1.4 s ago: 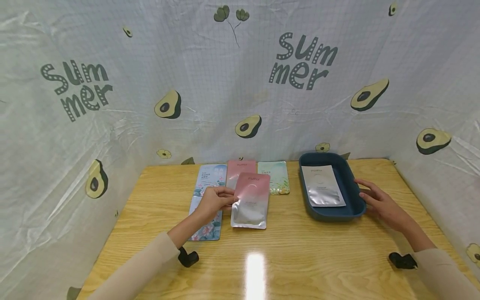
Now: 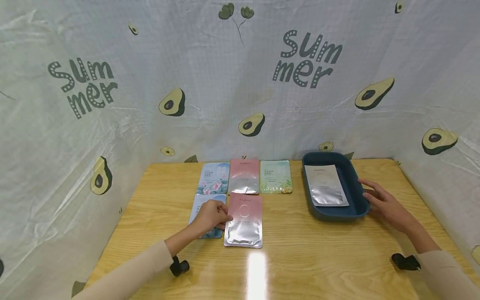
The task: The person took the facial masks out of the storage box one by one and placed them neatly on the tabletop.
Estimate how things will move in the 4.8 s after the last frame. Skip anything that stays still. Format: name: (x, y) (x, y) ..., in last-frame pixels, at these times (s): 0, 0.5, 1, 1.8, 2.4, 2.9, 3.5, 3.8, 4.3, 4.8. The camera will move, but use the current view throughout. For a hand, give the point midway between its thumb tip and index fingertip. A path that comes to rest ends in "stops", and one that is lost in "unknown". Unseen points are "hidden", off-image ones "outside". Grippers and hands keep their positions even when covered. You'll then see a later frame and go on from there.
beige and silver facial mask packet: (325, 185) (325, 185) (325, 185) (325, 185) (325, 185) (325, 185) (325, 185) (325, 185) (327, 186) (332, 194)
left hand: (228, 217) (227, 214) (224, 214) (221, 209) (262, 195) (309, 178) (327, 165) (324, 167) (322, 169) (324, 178)

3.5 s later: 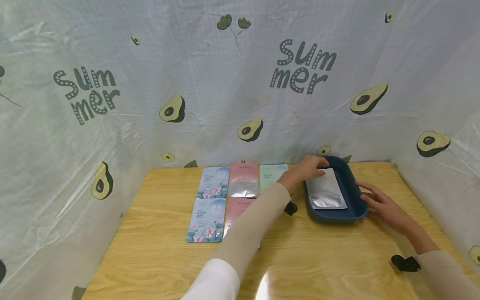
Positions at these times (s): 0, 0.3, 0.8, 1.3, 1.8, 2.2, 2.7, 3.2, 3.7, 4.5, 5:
beige and silver facial mask packet: (325, 188) (325, 188) (326, 189) (330, 197) (331, 195) (334, 193) (335, 193) (337, 190) (339, 193) (322, 179) (301, 176)
left hand: (324, 169) (322, 170) (320, 173) (322, 181) (324, 175) (322, 172) (323, 172) (322, 171) (326, 185) (307, 171) (286, 170)

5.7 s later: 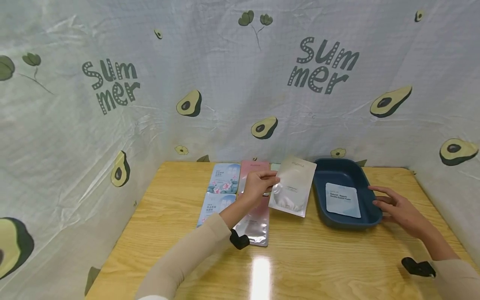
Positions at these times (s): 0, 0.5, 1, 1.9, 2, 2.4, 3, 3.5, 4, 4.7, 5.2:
beige and silver facial mask packet: (293, 186) (287, 193) (288, 202) (292, 213) (294, 213) (292, 214) (292, 219) (292, 218) (294, 218) (304, 222) (304, 222)
left hand: (276, 176) (273, 187) (273, 196) (274, 207) (273, 208) (271, 210) (271, 214) (271, 216) (270, 215) (283, 200) (329, 182)

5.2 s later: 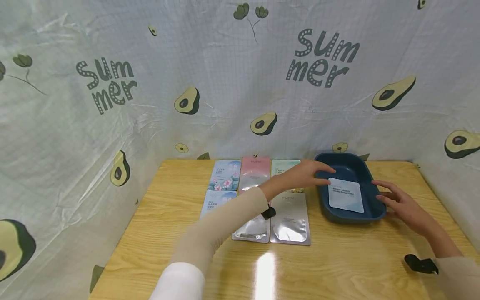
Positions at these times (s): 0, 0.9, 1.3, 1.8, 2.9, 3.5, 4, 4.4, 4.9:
small light blue facial mask packet: (345, 195) (346, 196) (346, 196) (346, 196) (347, 190) (356, 189) (352, 187) (350, 166) (338, 163)
left hand: (330, 178) (349, 185) (346, 187) (347, 188) (340, 174) (343, 174) (343, 171) (333, 161) (322, 154)

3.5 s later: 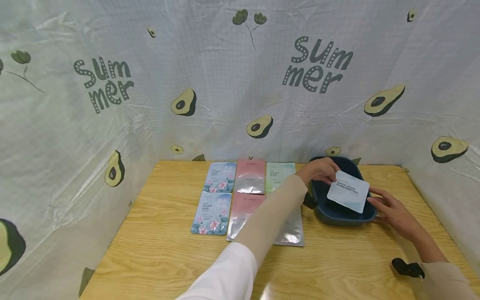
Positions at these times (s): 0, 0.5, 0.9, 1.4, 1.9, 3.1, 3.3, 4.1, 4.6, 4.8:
small light blue facial mask packet: (348, 192) (345, 189) (343, 169) (331, 166) (314, 170) (243, 191) (231, 201) (204, 235) (198, 254) (198, 258)
left hand: (336, 176) (336, 174) (327, 164) (316, 157) (302, 160) (227, 183) (214, 192) (187, 225) (182, 247) (183, 251)

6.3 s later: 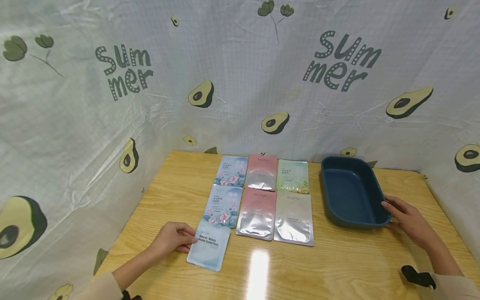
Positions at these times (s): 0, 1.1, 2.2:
left hand: (194, 239) (190, 224) (227, 195)
right hand: (378, 200) (380, 197) (320, 206)

